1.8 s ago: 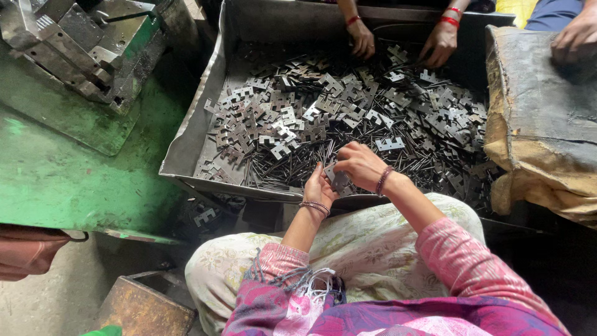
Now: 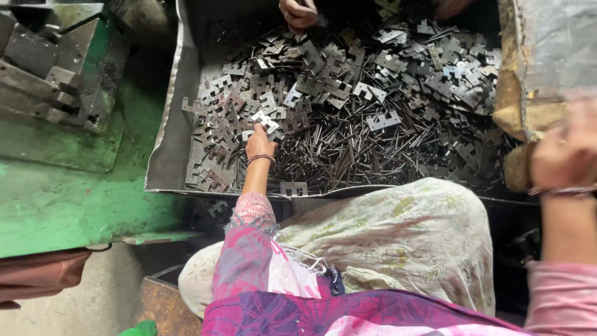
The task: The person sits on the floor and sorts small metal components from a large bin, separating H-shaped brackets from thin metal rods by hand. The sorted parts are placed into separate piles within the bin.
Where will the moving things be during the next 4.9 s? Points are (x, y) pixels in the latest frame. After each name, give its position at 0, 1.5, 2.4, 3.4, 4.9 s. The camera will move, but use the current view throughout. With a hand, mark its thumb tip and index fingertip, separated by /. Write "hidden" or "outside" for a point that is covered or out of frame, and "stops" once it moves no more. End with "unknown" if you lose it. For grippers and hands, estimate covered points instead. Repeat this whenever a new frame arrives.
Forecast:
notched metal bracket: (266, 122) (333, 134) (341, 156) (344, 153) outside
notched metal bracket: hidden (452, 138) (436, 117) (347, 153) outside
left hand: (274, 145)/(261, 130) (337, 131)/(334, 124) (346, 147)/(341, 139) (334, 136)/(344, 136) (295, 120)/(295, 110)
right hand: (544, 141)/(538, 122) (451, 152)/(447, 147) (434, 126)/(439, 117) (358, 159)/(355, 153) outside

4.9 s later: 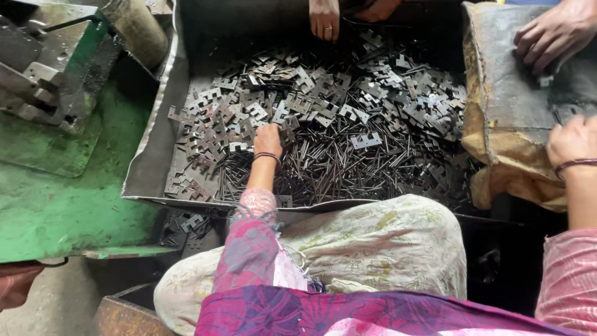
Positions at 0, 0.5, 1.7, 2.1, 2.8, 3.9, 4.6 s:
notched metal bracket: hidden (303, 159) (324, 161) (327, 163) (327, 160) (323, 156) (322, 154)
notched metal bracket: hidden hidden hidden (414, 102) (368, 135) (326, 155) (323, 153)
left hand: (276, 138)/(276, 128) (292, 157)/(296, 152) (319, 158)/(317, 152) (322, 161)/(321, 155) (323, 157)/(323, 151) stops
right hand: (558, 120)/(568, 122) (342, 157)/(339, 155) (393, 124)/(393, 121) (413, 119)/(418, 107) (372, 151)/(377, 144) (326, 167)/(337, 158) (329, 169)/(330, 148)

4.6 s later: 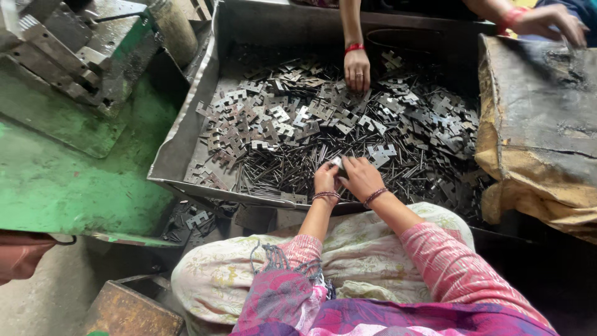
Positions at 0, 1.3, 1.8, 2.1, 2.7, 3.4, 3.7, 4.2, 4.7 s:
notched metal bracket: (336, 163) (573, 135) (573, 144) hidden hidden hidden hidden hidden hidden
notched metal bracket: (338, 162) (576, 135) (577, 145) hidden hidden hidden hidden hidden hidden
notched metal bracket: hidden hidden (323, 167) (322, 167) (330, 163) (334, 170) (334, 168) (329, 161) (335, 167)
notched metal bracket: hidden hidden hidden hidden hidden (368, 169) (346, 159) (332, 162) (338, 169)
left hand: (337, 166)/(339, 162) (314, 136)/(309, 132) (319, 168)/(319, 162) (323, 171)/(319, 164) (330, 171)/(330, 166) (331, 171)/(332, 163) (328, 169)/(333, 162) stops
right hand: (342, 178)/(345, 158) (563, 143)/(584, 130) (356, 159)/(356, 158) (353, 166)/(357, 165) (339, 170)/(345, 167) (378, 171)/(375, 166) (347, 169)/(353, 163) (336, 171)/(341, 163) (350, 174)/(349, 165)

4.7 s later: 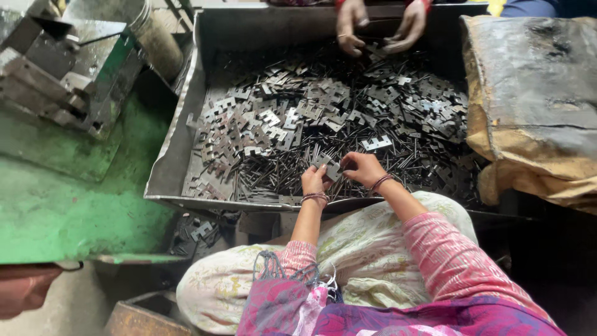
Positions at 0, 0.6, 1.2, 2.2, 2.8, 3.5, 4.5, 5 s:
notched metal bracket: (328, 168) (389, 134) hidden (569, 104) (569, 104) hidden hidden hidden
notched metal bracket: (332, 170) (390, 135) hidden (573, 105) (573, 105) hidden hidden hidden
notched metal bracket: hidden hidden (286, 119) (323, 165) (334, 155) (327, 159) (329, 168) (326, 167)
left hand: (323, 165)/(327, 163) (382, 139)/(385, 136) (300, 137)/(292, 130) (330, 165)/(331, 157) (334, 161)/(329, 150) (335, 168)/(330, 156) (329, 171)/(326, 160) (325, 169)/(323, 158)
right hand: (344, 173)/(343, 164) (398, 144)/(395, 139) (518, 107)/(519, 107) (350, 148)/(350, 144) (344, 155)/(345, 150) (339, 161)/(342, 154) (418, 131)/(417, 124) (403, 114)/(402, 110)

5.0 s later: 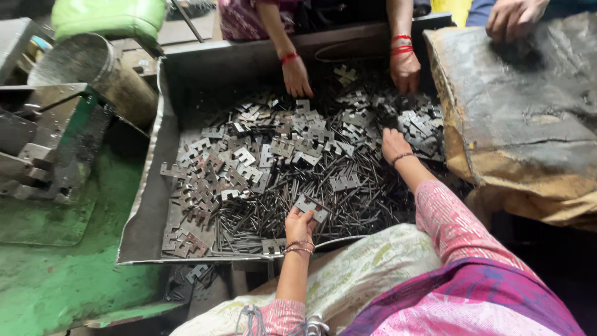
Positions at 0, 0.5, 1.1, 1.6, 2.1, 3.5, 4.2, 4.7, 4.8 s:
notched metal bracket: hidden (381, 168) (340, 191) (314, 201) (316, 200) hidden hidden hidden hidden
left hand: (312, 211)/(308, 199) (316, 209)/(313, 197) (317, 204)/(317, 196) (315, 203)/(315, 197) (315, 200)/(316, 197) (253, 181)/(253, 173) (325, 170)/(325, 167) (323, 181)/(323, 177) (320, 186)/(320, 180)
right hand: (388, 140)/(386, 135) (397, 181)/(391, 170) (343, 187)/(337, 183) (326, 221)/(319, 214) (328, 220)/(318, 201) (507, 142)/(508, 122) (361, 227)/(360, 224) (376, 187)/(377, 186) (385, 179)/(385, 177)

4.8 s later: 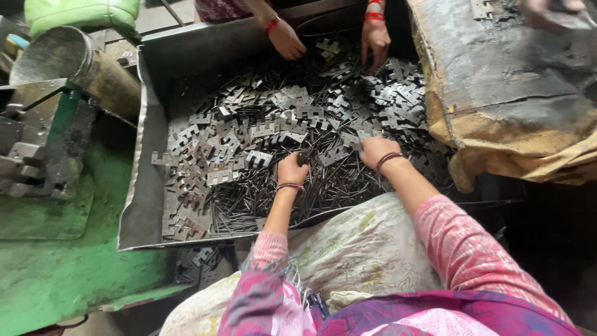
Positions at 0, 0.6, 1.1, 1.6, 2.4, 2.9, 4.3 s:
notched metal bracket: (300, 160) (296, 190) (298, 191) (295, 188) (311, 180) (539, 71) hidden
notched metal bracket: hidden (359, 142) (347, 151) (297, 186) (313, 179) (541, 71) hidden
left hand: (303, 165)/(303, 160) (296, 182)/(294, 179) (298, 181)/(293, 175) (285, 178)/(293, 174) (308, 169)/(314, 165) (280, 153)/(273, 146) (335, 166)/(333, 165)
right hand: (365, 152)/(366, 151) (364, 150)/(364, 142) (346, 162)/(343, 144) (300, 198)/(294, 181) (321, 187)/(312, 174) (533, 77)/(536, 67) (389, 153)/(385, 145)

